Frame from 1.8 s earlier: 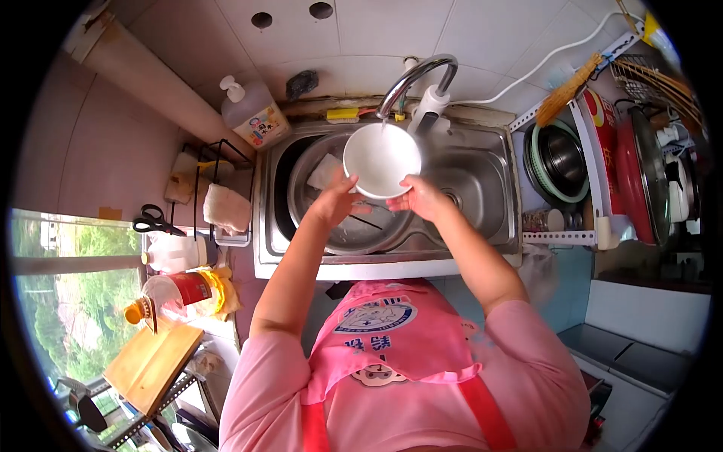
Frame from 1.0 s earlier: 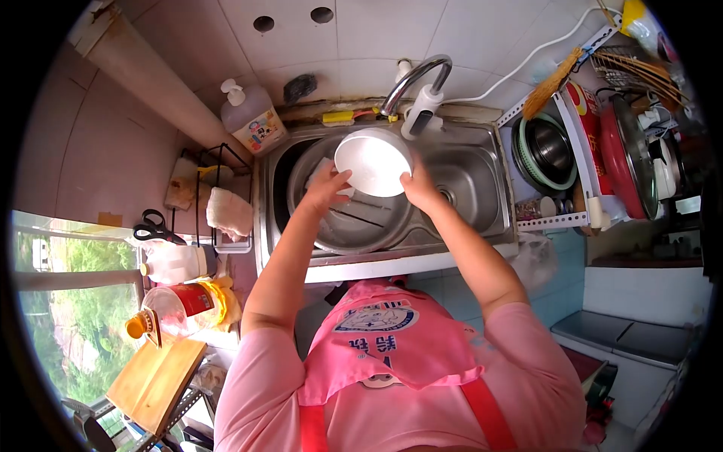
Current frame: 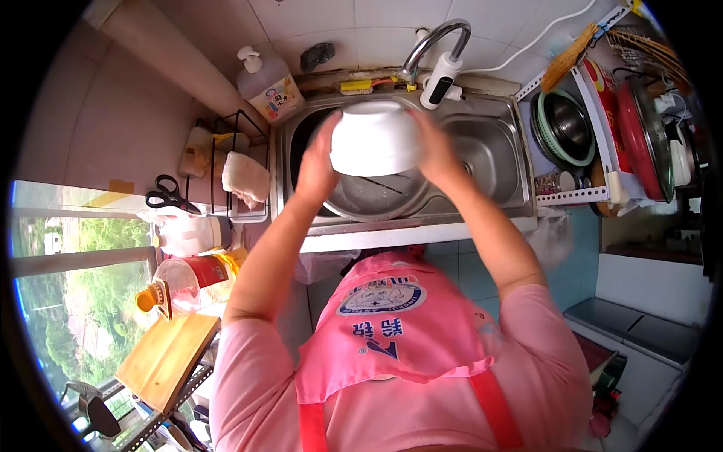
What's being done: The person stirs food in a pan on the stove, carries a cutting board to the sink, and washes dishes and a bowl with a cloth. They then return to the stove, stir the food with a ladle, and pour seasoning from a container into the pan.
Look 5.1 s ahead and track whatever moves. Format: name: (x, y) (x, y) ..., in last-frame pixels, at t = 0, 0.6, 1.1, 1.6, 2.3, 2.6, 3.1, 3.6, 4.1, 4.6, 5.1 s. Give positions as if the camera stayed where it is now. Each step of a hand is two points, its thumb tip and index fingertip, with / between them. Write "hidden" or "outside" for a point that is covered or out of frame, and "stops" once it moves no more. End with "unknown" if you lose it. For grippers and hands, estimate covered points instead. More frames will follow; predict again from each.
white bowl: (376, 139) (374, 164) (379, 155) (381, 160) (389, 165) (372, 175) (359, 165) (434, 213) (573, 370) (578, 397) (548, 427)
left hand: (343, 152)/(338, 117) (344, 175)/(336, 143) (347, 166)/(338, 131) (348, 164)/(340, 133) (349, 163)/(327, 129) (347, 179)/(329, 150) (329, 168)/(316, 138) (420, 244)/(421, 227) (567, 369)/(565, 360) (610, 363)/(602, 361) (600, 400)/(593, 397)
right hand: (411, 139)/(409, 107) (402, 164)/(402, 135) (413, 153)/(410, 121) (413, 156)/(411, 124) (423, 157)/(434, 114) (403, 181)/(399, 149) (451, 196)/(452, 180) (542, 318)/(540, 304) (574, 386)/(573, 375) (571, 408)/(569, 402) (546, 427)/(546, 423)

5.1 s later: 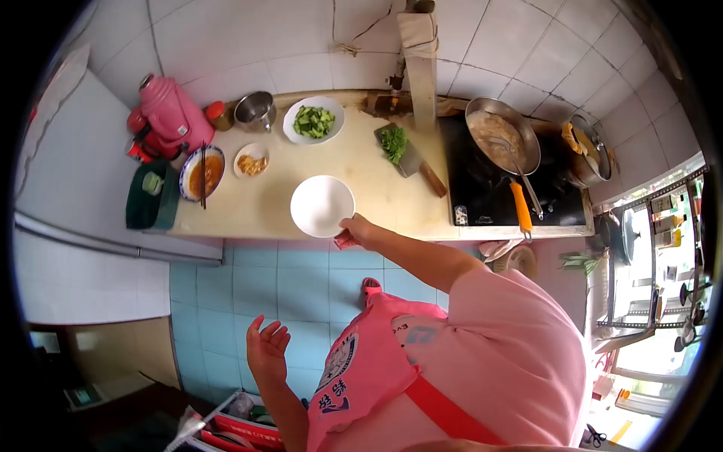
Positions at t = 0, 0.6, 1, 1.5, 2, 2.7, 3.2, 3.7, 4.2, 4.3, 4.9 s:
white bowl: (323, 207) (307, 171) (305, 168) (305, 168) (305, 168) hidden hidden hidden hidden hidden hidden
left hand: (253, 330)/(261, 318) (214, 227)/(228, 222) (218, 196)/(233, 195) (275, 207)/(287, 211) (404, 307)/(413, 308) (543, 356)/(541, 361) (560, 407)/(556, 410) (557, 435)/(553, 436) (554, 433)/(550, 434) (554, 435)/(549, 437) outside
right hand: (340, 224)/(336, 229) (315, 187)/(312, 190) (326, 192)/(330, 200) (361, 236)/(356, 238) (495, 358)/(490, 359) outside outside outside outside outside outside

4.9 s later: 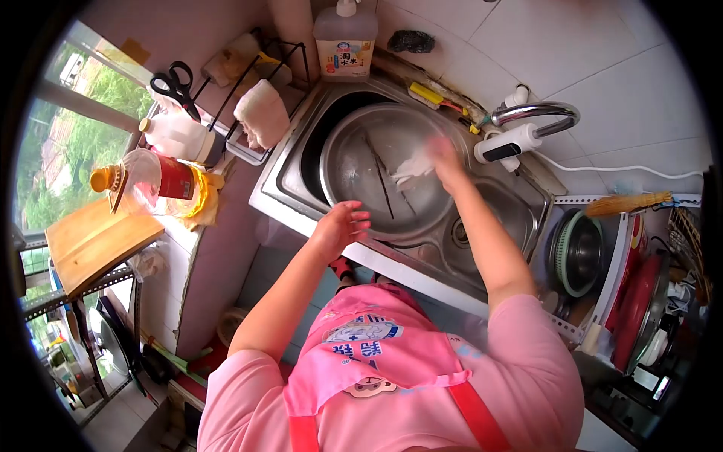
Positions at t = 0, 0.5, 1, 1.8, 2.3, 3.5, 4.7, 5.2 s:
white dishcloth: (415, 167) (395, 176) (387, 166) (395, 175) (394, 184) (375, 178) (382, 190) (407, 194)
left hand: (350, 204)/(360, 205) (384, 174)/(388, 179) (395, 156)/(407, 162) (387, 156)/(405, 169) (375, 170)/(368, 167) (376, 203)/(379, 200) (379, 201)/(383, 200) (393, 190)/(402, 185)
right hand: (426, 148)/(429, 141) (403, 175)/(408, 167) (392, 167)/(397, 167) (389, 173)/(393, 177) (426, 175)/(433, 165) (399, 200)/(400, 196) (400, 200)/(400, 198) (417, 182)/(415, 181)

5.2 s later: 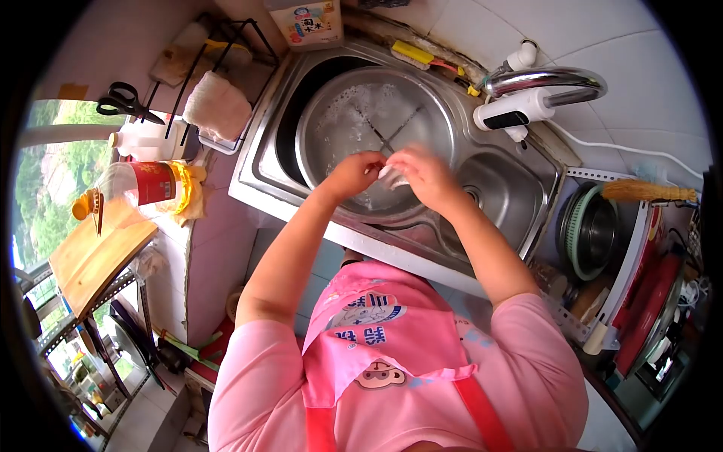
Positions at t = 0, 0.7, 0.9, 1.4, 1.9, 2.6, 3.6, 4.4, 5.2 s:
white dishcloth: (392, 174) (384, 163) (371, 173) (365, 172) (347, 141) (364, 146) hidden hidden (323, 158)
left hand: (375, 172)/(385, 165) (349, 169)/(350, 160) (353, 180)/(355, 175) (346, 162)/(344, 152) (332, 110)/(358, 104) (352, 110)/(369, 98) (417, 121)/(419, 128) (386, 116)/(385, 132) (339, 67)/(418, 55)
right hand: (396, 167)/(393, 165) (426, 156)/(424, 152) (393, 182)/(389, 180) (389, 171)/(391, 168) (395, 67)/(421, 49) (359, 159)/(365, 154) (366, 161)/(368, 153) (361, 164)/(363, 162) (419, 142)/(393, 135)

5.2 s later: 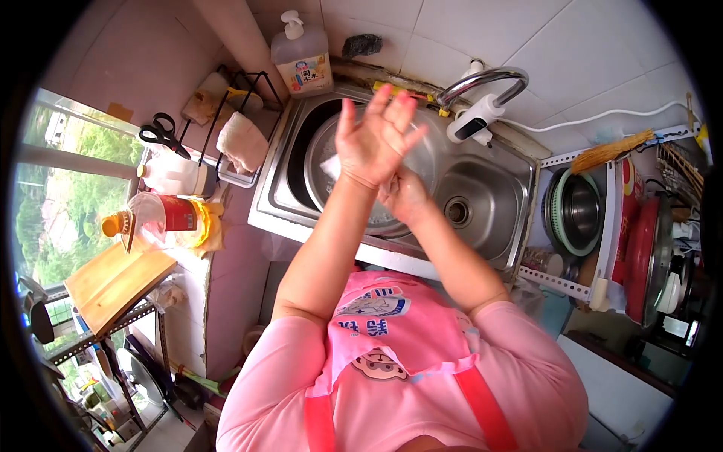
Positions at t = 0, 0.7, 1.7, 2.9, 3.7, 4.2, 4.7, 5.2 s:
white dishcloth: (333, 167) (396, 144) (266, 217) (499, 286) (380, 239) (512, 279) (479, 277) (441, 201)
left hand: (341, 99)/(385, 86) (340, 171)/(345, 167) (274, 240)/(259, 223) (503, 305)/(502, 287) (402, 256)/(400, 238) (512, 279)/(516, 266) (478, 283)/(491, 265) (364, 262)/(379, 247)
right hand: (398, 148)/(380, 145) (395, 154)/(395, 141) (356, 278)/(354, 269) (524, 334)/(524, 331) (515, 336)/(514, 332) (524, 324)/(526, 317) (512, 276)/(505, 275) (461, 167)/(443, 158)

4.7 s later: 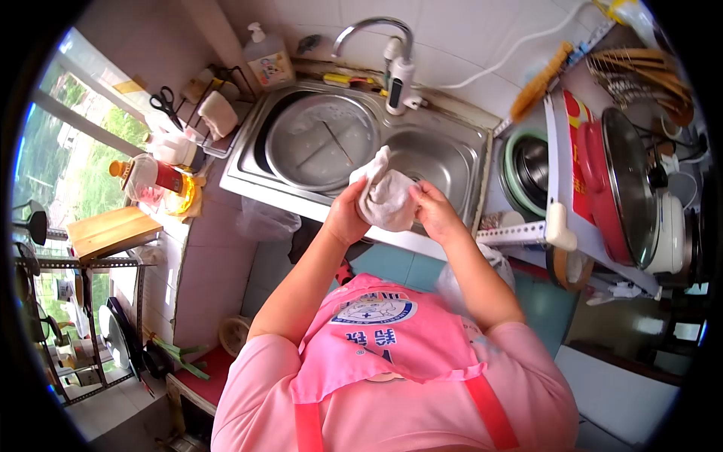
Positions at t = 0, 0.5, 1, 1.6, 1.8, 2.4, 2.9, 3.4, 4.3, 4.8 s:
white dishcloth: (385, 194) (311, 101) (382, 45) (374, 47) (374, 47) (374, 47) hidden hidden hidden hidden
left hand: (362, 177)/(382, 168) (277, 176)/(296, 172) (236, 198)/(251, 190) (253, 264)/(260, 249) (254, 312)/(259, 295) (279, 445)/(276, 432) outside outside outside outside
right hand: (414, 185)/(410, 188) (289, 55)/(289, 59) (411, 46)/(408, 47) (217, 271)/(190, 299) (210, 437)/(218, 447) (259, 444)/(256, 446) (301, 323)/(299, 318) outside outside outside

